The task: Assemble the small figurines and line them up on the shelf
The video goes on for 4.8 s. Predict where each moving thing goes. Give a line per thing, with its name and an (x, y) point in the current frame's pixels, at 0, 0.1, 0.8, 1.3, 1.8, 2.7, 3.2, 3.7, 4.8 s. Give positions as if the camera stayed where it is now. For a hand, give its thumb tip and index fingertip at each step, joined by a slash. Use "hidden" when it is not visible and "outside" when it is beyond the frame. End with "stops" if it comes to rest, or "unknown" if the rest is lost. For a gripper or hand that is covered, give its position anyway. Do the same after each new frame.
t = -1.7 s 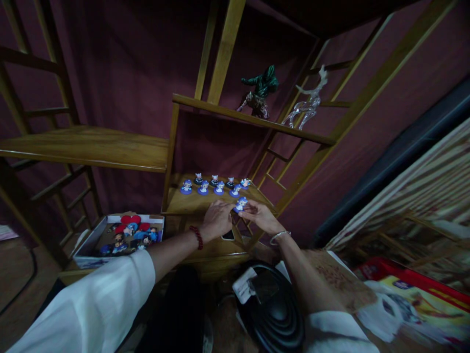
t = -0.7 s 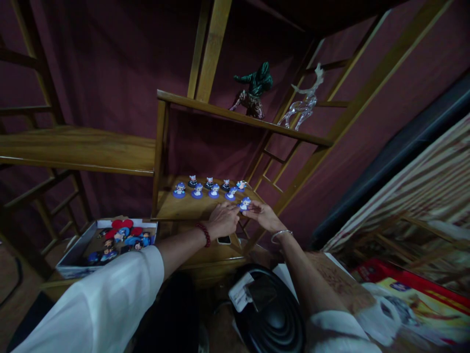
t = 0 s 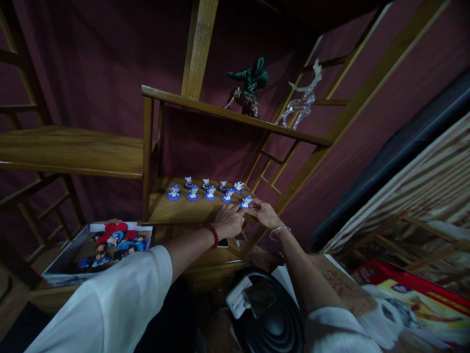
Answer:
left hand: (244, 219)/(246, 214) (244, 219)/(246, 213) (246, 216)/(245, 208) (247, 215)/(244, 208) (247, 214)/(244, 207) (247, 214)/(243, 210) (248, 215)/(243, 210) (248, 216)/(244, 214) (228, 228)/(232, 229)
right hand: (243, 210)/(245, 206) (243, 209)/(246, 205) (243, 204)/(244, 199) (242, 202)/(242, 198) (242, 202)/(242, 198) (242, 198)/(242, 195) (241, 198)/(240, 197) (242, 200)/(243, 193) (232, 204)/(231, 200)

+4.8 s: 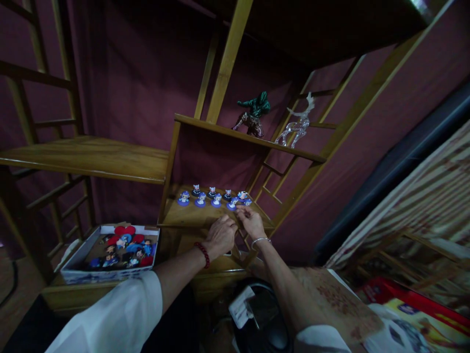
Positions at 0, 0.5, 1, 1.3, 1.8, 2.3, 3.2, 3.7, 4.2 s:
small figurine with blue hat and blue base: (184, 198) (184, 198) (184, 198) (184, 198) (184, 197) (183, 199) (181, 203) (179, 206) (179, 207)
left hand: (234, 233)/(237, 234) (207, 232)/(210, 233) (185, 229)/(191, 225) (180, 233)/(191, 224) (179, 234)/(191, 224) (180, 234)/(191, 224) (177, 235)/(189, 223) (174, 234)/(185, 221) (175, 233)/(185, 222)
right hand: (238, 211)/(236, 208) (206, 210)/(204, 207) (190, 207)/(188, 201) (186, 204)/(187, 194) (183, 201)/(187, 191) (183, 201)/(185, 196) (182, 204)/(183, 201) (181, 209)/(181, 205) (190, 204)/(190, 201)

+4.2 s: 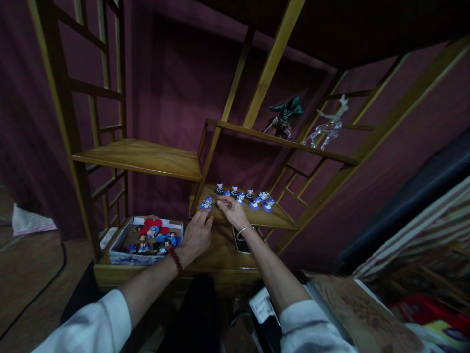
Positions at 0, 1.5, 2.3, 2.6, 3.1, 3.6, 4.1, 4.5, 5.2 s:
small blue-and-white figurine on blue base: (220, 203) (225, 197) (216, 193) (214, 193) (209, 192) stops
left hand: (207, 227)/(215, 218) (226, 223)/(229, 216) (223, 227)/(231, 216) (223, 225)/(231, 215) (223, 226)/(230, 215) (223, 226)/(231, 215) (221, 226)/(230, 217) (221, 227)/(230, 216) (230, 224)/(231, 214)
right hand: (218, 202)/(217, 199) (226, 199)/(227, 193) (216, 194)/(217, 189) (213, 195)/(215, 189) (209, 194)/(211, 189) (210, 196)/(209, 190) (211, 197)/(211, 190) (220, 198)/(218, 193) (240, 200)/(239, 197)

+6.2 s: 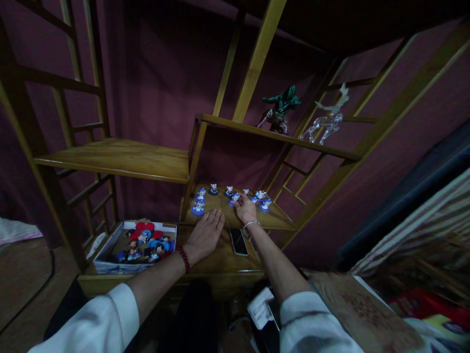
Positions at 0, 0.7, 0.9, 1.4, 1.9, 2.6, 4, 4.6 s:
small blue-and-white figurine on blue base: (234, 199) (225, 199) (222, 197) (217, 198) stops
right hand: (234, 202)/(235, 195) (226, 199)/(228, 193) (223, 198)/(224, 192) (218, 199)/(219, 194) (218, 200)/(219, 194) (230, 200)/(230, 194) (250, 203)/(254, 195) (248, 202)/(251, 196)

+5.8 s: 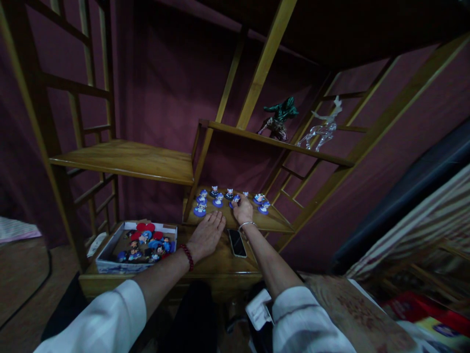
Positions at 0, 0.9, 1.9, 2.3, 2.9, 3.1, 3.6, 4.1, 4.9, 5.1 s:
small white figurine on blue base: (264, 207) (264, 207) (264, 205) (264, 205) (264, 202) (264, 202) (264, 203) (257, 203) (249, 206) (250, 207)
right hand: (235, 202)/(237, 194) (232, 202)/(234, 196) (258, 206)/(262, 197) (259, 208)/(269, 200) (260, 207)/(272, 202) (261, 207)/(269, 204) (261, 208)/(266, 205) (256, 207)/(261, 201) (250, 207)/(253, 199) (250, 207)/(253, 200)

